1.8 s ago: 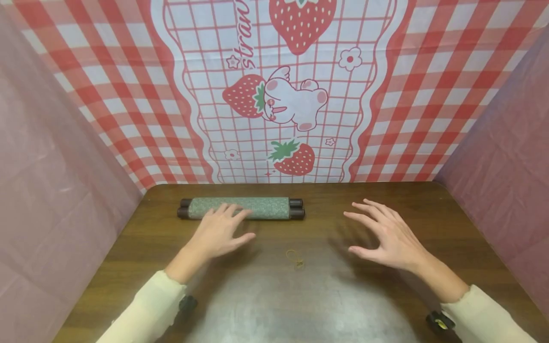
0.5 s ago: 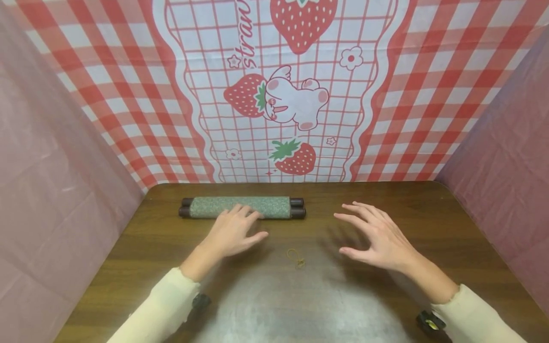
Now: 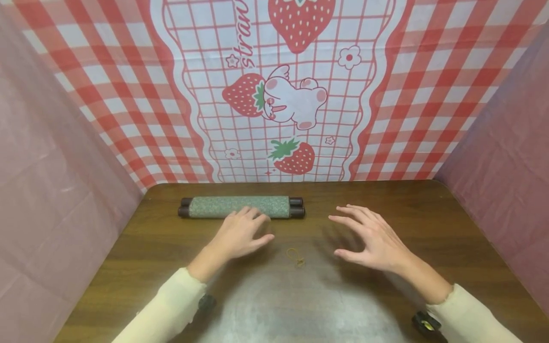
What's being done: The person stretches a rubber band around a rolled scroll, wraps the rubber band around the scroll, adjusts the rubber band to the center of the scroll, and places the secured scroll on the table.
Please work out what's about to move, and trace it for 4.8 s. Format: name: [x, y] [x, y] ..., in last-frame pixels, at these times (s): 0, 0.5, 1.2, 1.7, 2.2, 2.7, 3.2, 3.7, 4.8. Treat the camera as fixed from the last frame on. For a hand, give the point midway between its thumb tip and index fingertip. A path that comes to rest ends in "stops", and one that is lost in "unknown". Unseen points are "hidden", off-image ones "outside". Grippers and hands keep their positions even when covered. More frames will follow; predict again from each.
left hand: [277, 228] [279, 231] [281, 235] [282, 236] [287, 241] [289, 245] stops
right hand: [337, 234] [335, 235] [334, 236] [331, 240] [328, 246] [327, 252] [325, 256] stops

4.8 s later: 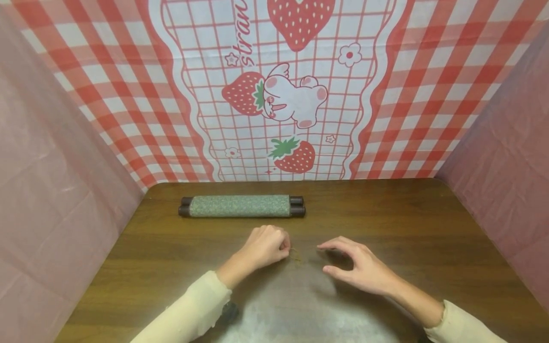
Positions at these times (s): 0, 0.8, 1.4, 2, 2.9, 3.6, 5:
yellow rubber band: [297, 255] [296, 256] [293, 255] [291, 253] [281, 238] [277, 229] [269, 234]
left hand: [291, 247] [290, 246] [291, 241] [290, 238] [285, 224] [282, 217] [281, 218]

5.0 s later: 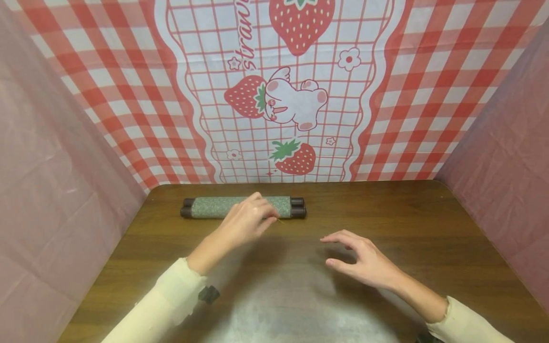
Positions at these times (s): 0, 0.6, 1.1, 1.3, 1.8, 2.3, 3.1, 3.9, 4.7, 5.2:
yellow rubber band: [270, 233] [265, 237] [266, 236] [266, 236] [267, 231] [269, 227] [267, 223] [264, 222] [264, 224] [265, 228]
left hand: [282, 218] [277, 223] [277, 222] [277, 222] [275, 218] [274, 218] [271, 215] stops
right hand: [328, 251] [328, 250] [329, 251] [329, 251] [330, 249] [330, 248] [332, 243] [333, 242] [332, 235] [333, 237]

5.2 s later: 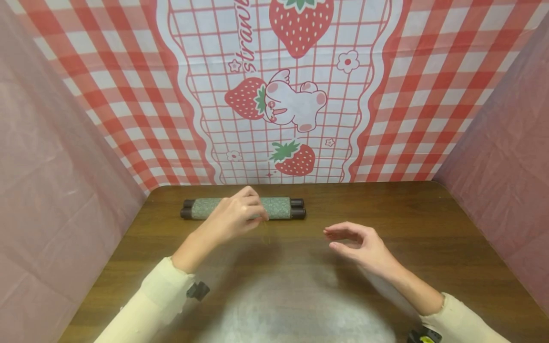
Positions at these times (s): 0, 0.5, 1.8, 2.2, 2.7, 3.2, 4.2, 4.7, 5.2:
yellow rubber band: [265, 229] [269, 236] [272, 234] [275, 234] [278, 236] [282, 236] [290, 236] [294, 235] [297, 235]
left hand: [269, 218] [273, 220] [276, 221] [279, 221] [284, 221] [288, 222] [295, 220] [299, 219] [300, 218]
right hand: [332, 237] [332, 236] [332, 238] [329, 237] [325, 236] [321, 235] [315, 236] [313, 235] [310, 233]

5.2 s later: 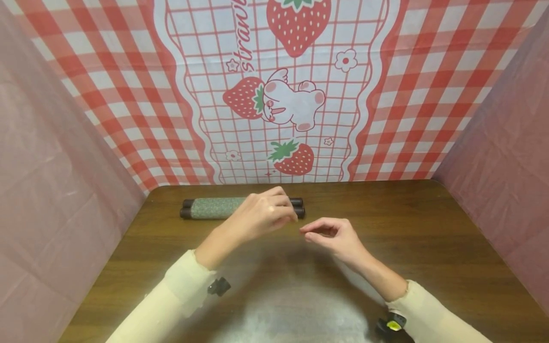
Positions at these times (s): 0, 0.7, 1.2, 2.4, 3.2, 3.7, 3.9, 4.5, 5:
yellow rubber band: [295, 234] [299, 234] [301, 234] [304, 236] [305, 239] [305, 239] [305, 241] [302, 239] [297, 235]
left hand: [298, 218] [302, 218] [305, 219] [310, 223] [313, 227] [312, 218] [311, 219] [304, 215] [297, 213]
right hand: [308, 233] [308, 232] [307, 233] [303, 238] [300, 241] [298, 248] [297, 252] stops

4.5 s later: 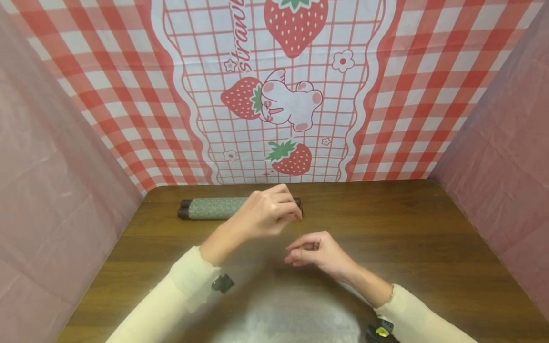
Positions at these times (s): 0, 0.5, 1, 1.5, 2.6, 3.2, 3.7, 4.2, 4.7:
yellow rubber band: [299, 238] [295, 235] [293, 236] [294, 236] [303, 252] [305, 251] [308, 247] [313, 244] [320, 240]
left hand: [302, 215] [295, 213] [289, 215] [293, 216] [297, 220] [293, 221] [285, 223] [278, 224] [269, 226]
right hand: [295, 251] [294, 254] [294, 254] [295, 255] [294, 255] [296, 253] [300, 250] [305, 246] [311, 242]

